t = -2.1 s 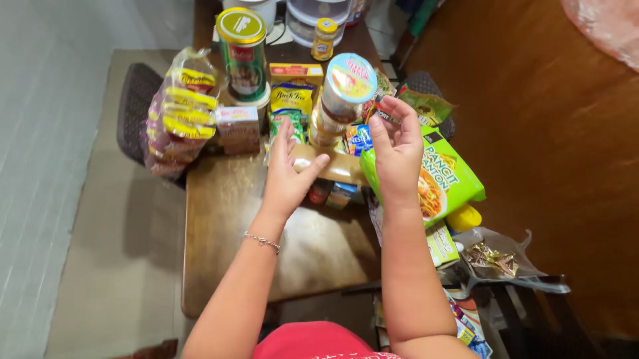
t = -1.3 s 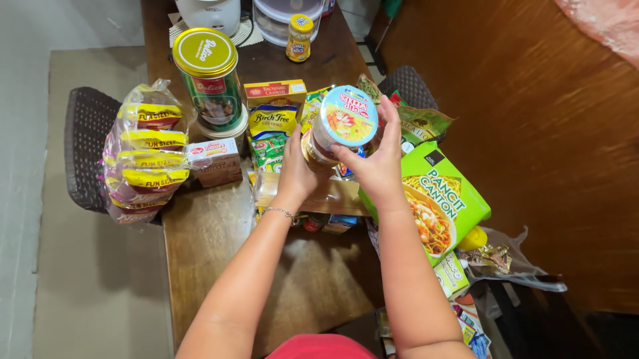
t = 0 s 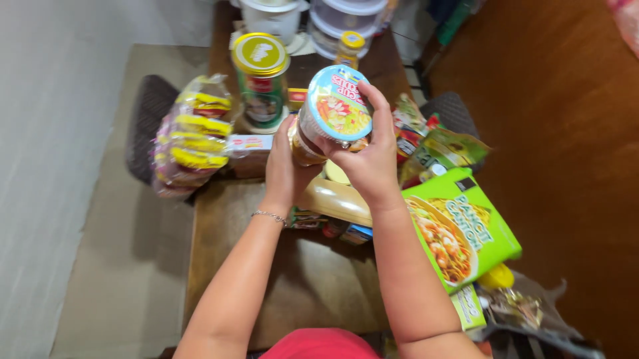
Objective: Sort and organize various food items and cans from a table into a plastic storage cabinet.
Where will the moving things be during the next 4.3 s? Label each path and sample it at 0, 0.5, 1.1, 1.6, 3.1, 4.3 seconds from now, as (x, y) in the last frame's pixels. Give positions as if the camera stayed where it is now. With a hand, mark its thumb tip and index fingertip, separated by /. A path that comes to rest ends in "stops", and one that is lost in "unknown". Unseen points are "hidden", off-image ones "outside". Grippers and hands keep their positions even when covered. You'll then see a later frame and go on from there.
stack of cup noodles: (327, 116) (218, 173) (211, 197) (212, 200) (222, 194) (222, 194)
clear pack of spaghetti: (334, 201) (334, 201) (334, 201) (334, 201) (324, 195) (283, 198)
left hand: (325, 161)/(291, 116) (242, 211)/(200, 179) (232, 222)/(192, 202) (235, 223)/(202, 200) (297, 195)/(284, 187) (323, 228)/(295, 209)
right hand: (318, 142)/(360, 83) (207, 204)/(224, 144) (206, 228)/(209, 176) (210, 231)/(204, 179) (347, 224)/(342, 184) (313, 227)/(307, 198)

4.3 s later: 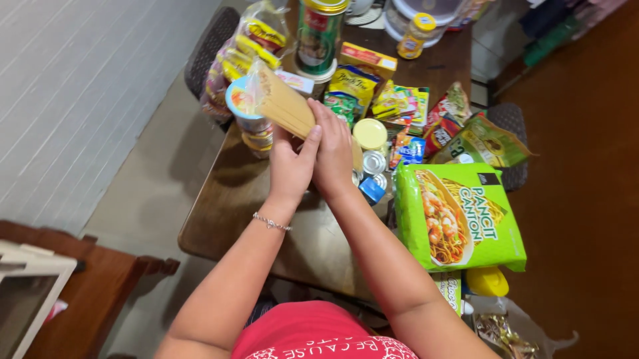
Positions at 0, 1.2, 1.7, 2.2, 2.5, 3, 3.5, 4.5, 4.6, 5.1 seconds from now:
clear pack of spaghetti: (298, 116) (246, 199) (249, 201) (241, 199) (241, 199) (241, 199) (241, 199) (241, 199) (241, 199) (219, 200)
bundle of green Milo sachets: (340, 108) (340, 108) (340, 108) (329, 125) (328, 126) (328, 126) (321, 129) (267, 194) (262, 194) (238, 205)
left hand: (318, 130)/(300, 109) (221, 191)/(222, 186) (247, 177)/(233, 168) (293, 147)/(290, 143) (309, 136)/(305, 131) (316, 142)/(309, 132) (317, 156)/(297, 134) (282, 214)/(275, 211) (275, 213)/(268, 211) (222, 208)/(207, 176)
right hand: (310, 128)/(313, 100) (251, 222)/(261, 200) (271, 193)/(270, 180) (318, 143)/(330, 130) (328, 139)/(342, 133) (325, 144)/(340, 129) (339, 135)/(337, 131) (278, 192)/(288, 192) (274, 192)/(282, 192) (255, 202)/(265, 209)

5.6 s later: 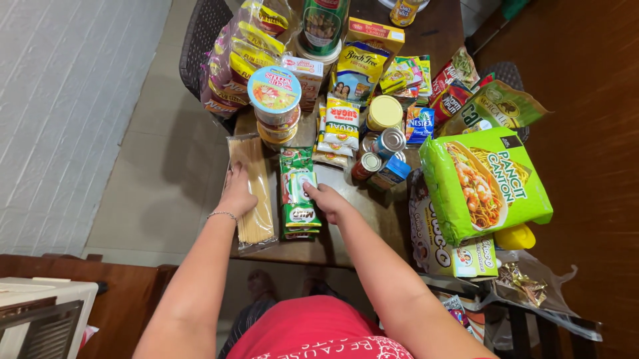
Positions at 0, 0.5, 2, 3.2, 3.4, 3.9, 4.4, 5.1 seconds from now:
clear pack of spaghetti: (251, 191) (236, 185) stops
bundle of green Milo sachets: (299, 192) (319, 184) stops
blue and green cream carton: (390, 174) (390, 174) (347, 173) (319, 175) (308, 185) (271, 222) (197, 278) outside
blue and red labelled can: (390, 142) (390, 142) (390, 142) (365, 133) (349, 143) (284, 185) (183, 245) (58, 352)
left hand: (249, 198)/(244, 163) (289, 178)/(284, 163) (374, 188)/(361, 161) (344, 177)/(331, 170) (318, 186)/(314, 182) (234, 261)/(260, 233) outside/(146, 327) outside
right hand: (304, 182)/(302, 191) (326, 168)/(329, 165) (360, 167)/(373, 138) (385, 133)/(400, 122) (378, 137)/(371, 135) (291, 198)/(268, 195) (157, 320)/(145, 278) outside

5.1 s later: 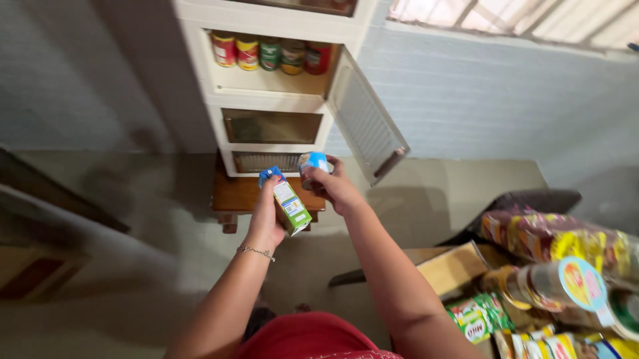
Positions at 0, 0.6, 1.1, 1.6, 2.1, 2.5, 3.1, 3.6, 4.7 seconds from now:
blue and green cream carton: (285, 200) (210, 99) (189, 77) (192, 71) (194, 68) (208, 68) (218, 59) (228, 40) (266, 47)
blue and red labelled can: (315, 168) (267, 72) (249, 51) (241, 57) (239, 56) (246, 56) hidden hidden (243, 65)
left hand: (273, 177)/(284, 179) (214, 89)/(226, 90) (205, 73)/(217, 75) (209, 66)/(220, 71) (214, 61)/(221, 65) (224, 63)/(228, 64) (238, 57)/(231, 42) (248, 49)/(242, 40) (242, 65)/(242, 67)
right hand: (308, 172)/(324, 158) (268, 70)/(283, 74) (243, 59)/(267, 38) (229, 64)/(253, 46) (234, 67)/(251, 49) (247, 69)/(251, 53) (258, 75)/(263, 59) (238, 77)/(258, 38) (262, 65)/(294, 44)

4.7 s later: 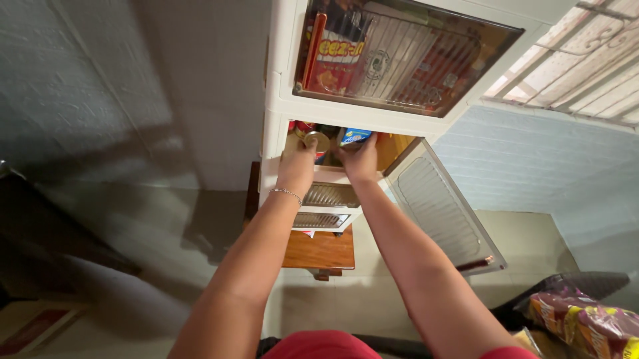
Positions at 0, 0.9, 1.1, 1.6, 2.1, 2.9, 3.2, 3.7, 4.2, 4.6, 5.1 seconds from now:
blue and green cream carton: (354, 139) (372, 140) (366, 144) (365, 146) (367, 147) (379, 143) stops
blue and red labelled can: (316, 146) (313, 143) (314, 143) (314, 143) (316, 142) (306, 137) (292, 141) (289, 143) (296, 145) stops
left hand: (314, 145)/(309, 144) (301, 155)/(309, 133) (302, 157)/(310, 135) (301, 155)/(310, 134) (304, 154)/(311, 132) (298, 180)/(303, 165) (293, 184)/(299, 171) (291, 184)/(297, 166) (300, 193)/(311, 176) (342, 209)/(344, 182) (461, 251)/(463, 212)
right hand: (333, 145)/(367, 126) (359, 134)/(396, 123) (367, 122)/(378, 116) (369, 120)/(371, 116) (390, 104)/(386, 107) (316, 132)/(317, 125) (299, 136)/(299, 129) (283, 143)/(287, 130) (304, 157)/(304, 141) (352, 175)/(350, 164) (456, 236)/(452, 217)

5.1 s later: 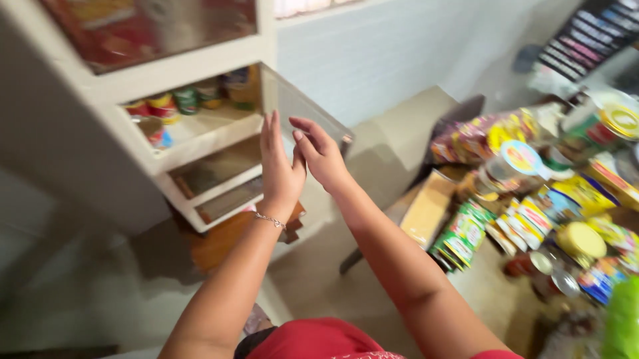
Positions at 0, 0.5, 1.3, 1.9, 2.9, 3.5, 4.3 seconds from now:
small reddish-brown can: (527, 264) (527, 264) (551, 266) (569, 267) (540, 247) (526, 239) (483, 210)
red Saba sardine can: hidden (549, 256) (549, 256) (549, 256) (539, 257) (512, 254) (470, 232)
dark can with silver lid: (557, 284) (557, 284) (557, 284) (586, 283) hidden (524, 260) (511, 269)
left hand: (300, 144)/(274, 110) (453, 164)/(434, 124) (548, 218)/(547, 185) (577, 269)/(586, 253) (560, 255)/(557, 235) (545, 247)/(542, 225) (501, 217)/(489, 190)
right hand: (297, 135)/(291, 122) (454, 157)/(451, 140) (573, 211)/(574, 204) (587, 285)/(601, 276) (541, 260)/(562, 262) (519, 257)/(542, 252) (484, 235)/(484, 202)

